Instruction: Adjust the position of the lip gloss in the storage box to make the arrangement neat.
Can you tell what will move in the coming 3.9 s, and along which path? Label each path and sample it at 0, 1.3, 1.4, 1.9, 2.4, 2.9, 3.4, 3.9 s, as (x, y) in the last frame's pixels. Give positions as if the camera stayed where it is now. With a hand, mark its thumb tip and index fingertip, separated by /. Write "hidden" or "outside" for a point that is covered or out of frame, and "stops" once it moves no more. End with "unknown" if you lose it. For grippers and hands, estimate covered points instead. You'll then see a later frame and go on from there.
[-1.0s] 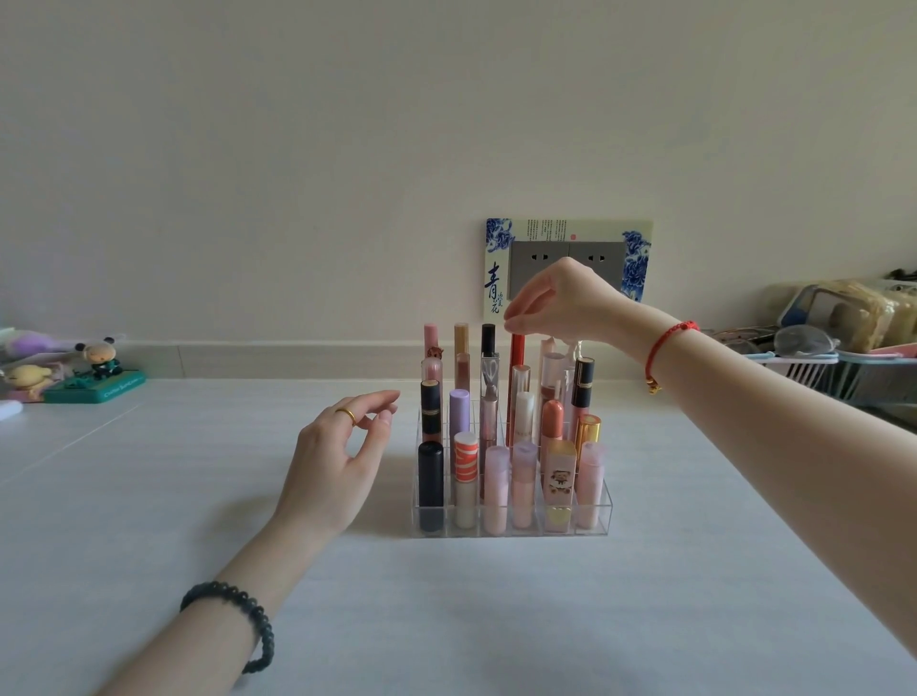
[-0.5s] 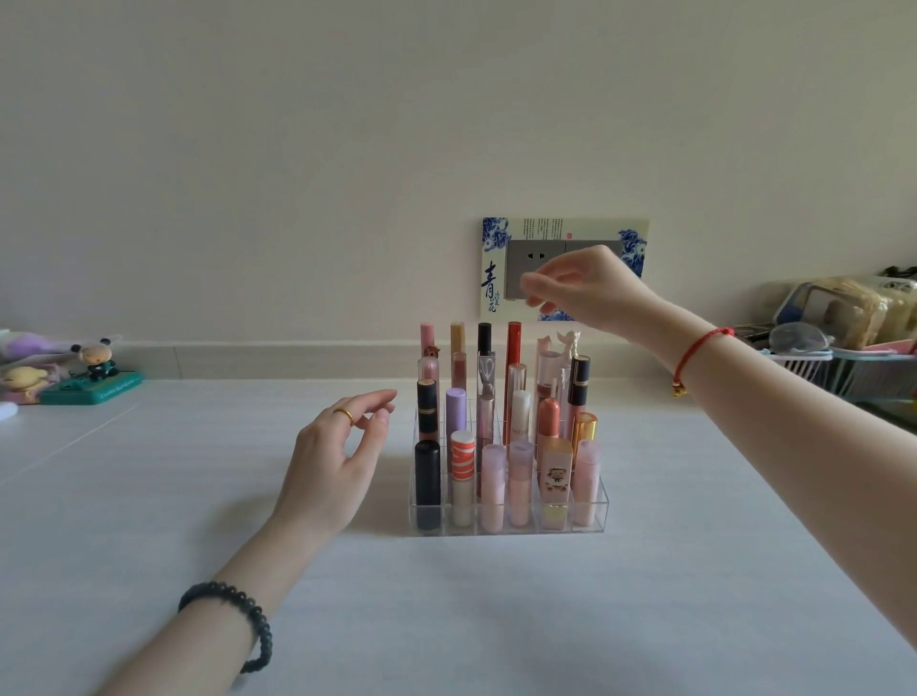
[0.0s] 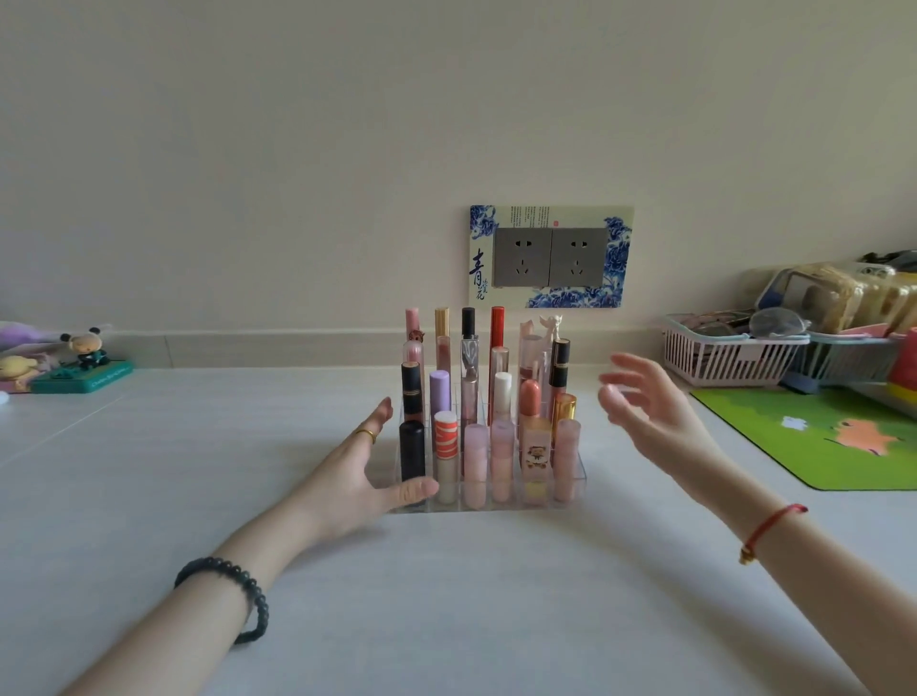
left hand: (436, 485)/(391, 392) (428, 496)/(413, 424) (428, 496)/(413, 424) (428, 497)/(414, 425) (430, 495)/(413, 423) (429, 497)/(413, 423) (430, 496)/(412, 422) (430, 494)/(419, 424)
right hand: (600, 395)/(601, 355) (534, 438)/(540, 412) (530, 438)/(534, 414) (529, 435)/(531, 411) (485, 426)/(492, 410) (488, 423)/(503, 415) (489, 420)/(503, 404) (583, 449)/(613, 357)

